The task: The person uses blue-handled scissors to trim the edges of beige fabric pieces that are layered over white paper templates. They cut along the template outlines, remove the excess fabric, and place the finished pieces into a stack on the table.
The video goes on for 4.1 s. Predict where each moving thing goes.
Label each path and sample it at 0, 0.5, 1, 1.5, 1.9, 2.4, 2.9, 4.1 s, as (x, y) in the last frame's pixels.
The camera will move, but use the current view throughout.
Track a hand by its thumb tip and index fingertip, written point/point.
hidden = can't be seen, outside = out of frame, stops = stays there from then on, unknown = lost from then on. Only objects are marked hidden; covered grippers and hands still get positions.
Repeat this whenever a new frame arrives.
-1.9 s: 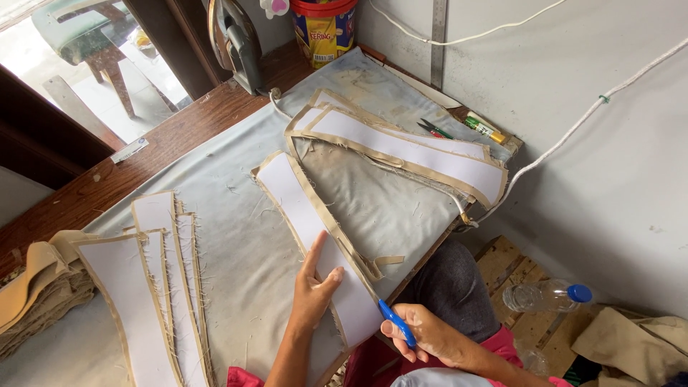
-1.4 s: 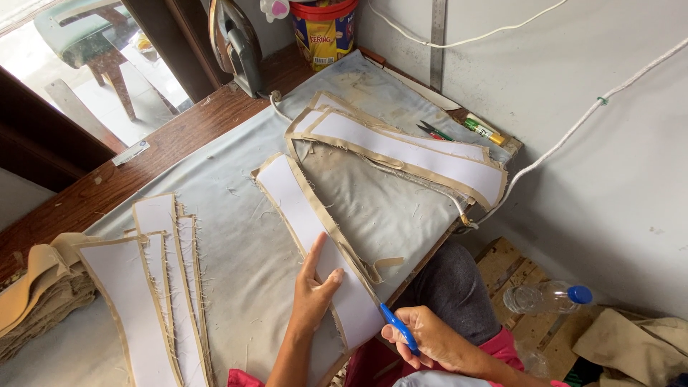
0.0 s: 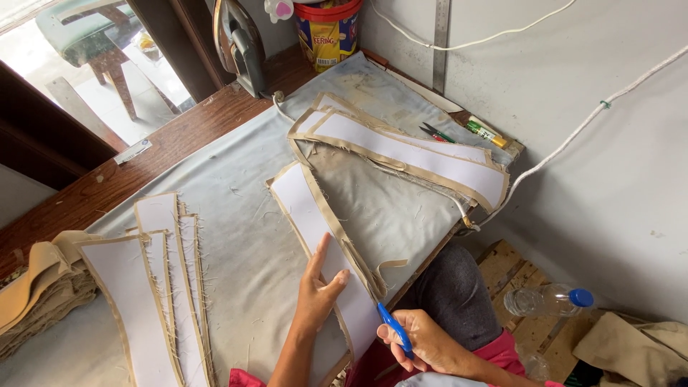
beige fabric piece with white template: (332, 256) (337, 262) (337, 264) (340, 267) (348, 281) (349, 283) (349, 284) (348, 294)

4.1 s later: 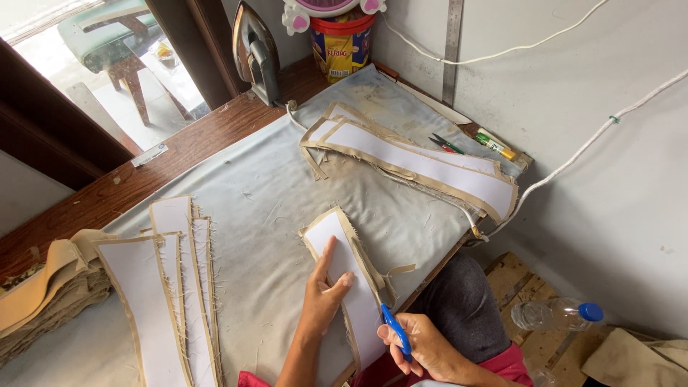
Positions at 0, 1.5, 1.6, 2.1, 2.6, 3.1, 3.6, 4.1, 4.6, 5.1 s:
blue-handled scissors: (385, 310) (385, 311) (383, 305) (383, 298) (384, 296) (385, 287) (387, 287) (419, 275) (444, 280) (452, 280)
beige fabric piece with white template: (358, 301) (360, 307) (360, 308) (361, 312) (363, 312) (364, 311) (366, 311) (306, 275) (281, 265) (288, 267)
thin beige fabric scrap strip: (387, 283) (387, 283) (387, 283) (387, 283) (387, 283) (387, 283) (387, 283) (387, 283) (386, 276) (364, 371)
left hand: (349, 275)/(334, 239) (346, 268)/(335, 239) (348, 272)/(338, 240) (354, 277)/(334, 237) (357, 277)/(337, 238) (360, 284)/(345, 240) (360, 283)/(345, 239) (280, 240)/(265, 203) (389, 310)/(398, 274) (302, 253)/(255, 238)
right hand: (382, 331)/(383, 343) (380, 331)/(383, 342) (380, 328)/(383, 339) (379, 317)/(379, 327) (376, 314)/(381, 329) (379, 304)/(377, 315) (382, 305)/(381, 317) (414, 293)/(414, 304) (441, 297)/(437, 312) (448, 300)/(444, 315)

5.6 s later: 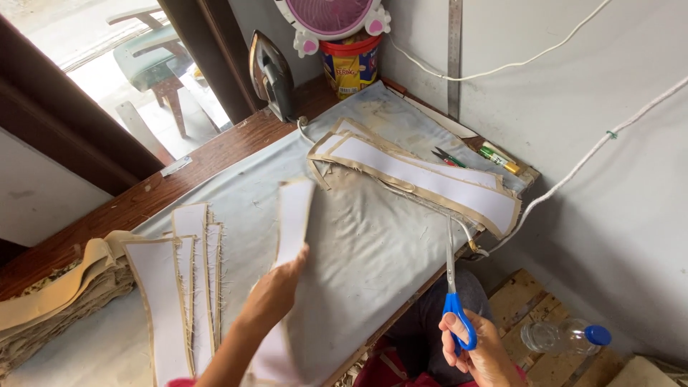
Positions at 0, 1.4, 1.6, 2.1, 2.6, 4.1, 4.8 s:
blue-handled scissors: (451, 297) (390, 327) (390, 323) (385, 321) (390, 324) stops
beige fabric piece with white template: (282, 279) (235, 305) (232, 307) (232, 309) (232, 308) (233, 310) (238, 306)
left hand: (278, 281)/(307, 250) (337, 269)/(345, 265) (344, 275)/(353, 269) (344, 275)/(353, 272) (345, 277)/(353, 275) (347, 286)/(359, 285) (353, 290)/(369, 291)
right hand: (446, 316)/(444, 332) (388, 354)/(395, 358) (386, 347)/(393, 353) (382, 343)/(392, 351) (387, 348)/(392, 352) (393, 359)/(398, 357) (385, 350)/(393, 355)

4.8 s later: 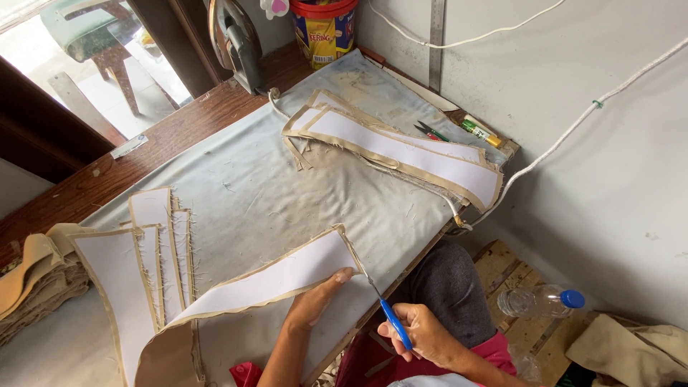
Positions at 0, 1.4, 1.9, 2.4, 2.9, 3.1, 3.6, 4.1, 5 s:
blue-handled scissors: (385, 304) (383, 296) (389, 308) (395, 316) (395, 314) (395, 314) (407, 309) (423, 302) (427, 312)
beige fabric piece with white template: (220, 298) (224, 293) (214, 275) (213, 274) (213, 274) (212, 274) (213, 275) (210, 282) (261, 198)
left hand: (345, 273)/(360, 272) (352, 276)/(365, 277) (330, 261)/(334, 260) (329, 253)/(338, 245) (330, 252)/(342, 248) (330, 251)/(343, 248) (356, 260)/(348, 244) (338, 342)/(345, 312) (216, 254)/(213, 240)
right hand: (380, 331)/(388, 335) (382, 321)/(383, 323) (389, 334)/(398, 336) (404, 345)/(410, 343) (403, 339)/(410, 340) (403, 339)/(409, 340) (406, 332)/(416, 336) (422, 327)/(435, 333) (426, 338)/(437, 345)

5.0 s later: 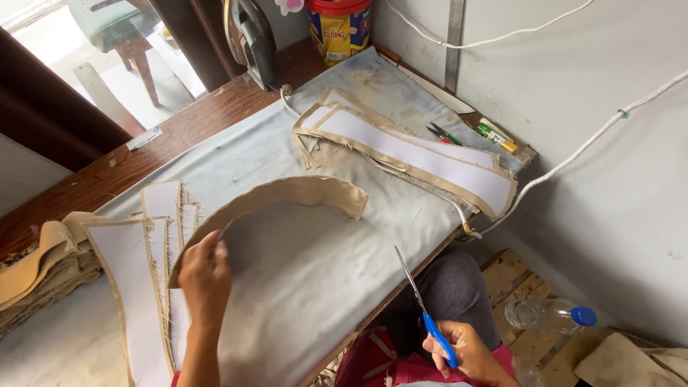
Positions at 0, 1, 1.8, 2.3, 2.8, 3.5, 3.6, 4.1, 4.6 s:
blue-handled scissors: (426, 317) (425, 324) (384, 332) (385, 333) (386, 332) (387, 330) (387, 329) (382, 342) (379, 342)
beige fabric piece with white template: (263, 195) (335, 114) (253, 197) (263, 201) (265, 202) (267, 204) (267, 204) (243, 210) (242, 210)
left hand: (218, 247)/(216, 234) (259, 161)/(267, 119) (301, 268)/(295, 267) (301, 265)/(304, 255) (301, 265)/(304, 255) (303, 264)/(306, 257) (302, 264)/(306, 254) (259, 271)/(256, 267) (264, 270)/(264, 268)
right hand: (423, 343)/(434, 351) (420, 338)/(421, 339) (387, 356)/(399, 365) (389, 360)/(399, 362) (388, 359)/(398, 359) (389, 358)/(402, 358) (391, 358)/(401, 359) (389, 373)/(392, 366) (392, 373)/(396, 373)

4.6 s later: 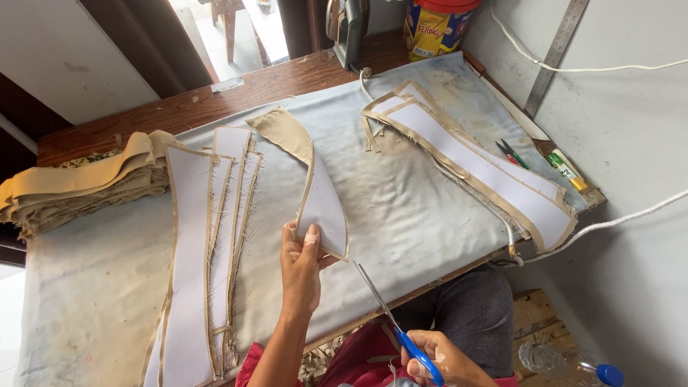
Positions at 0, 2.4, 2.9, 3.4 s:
blue-handled scissors: (398, 330) hidden hidden (435, 322)
beige fabric piece with white template: (313, 166) (203, 247) (191, 254) (222, 261)
left hand: (313, 228)/(312, 227) (240, 173)/(223, 161) (154, 340)/(148, 319) (177, 305)/(168, 309)

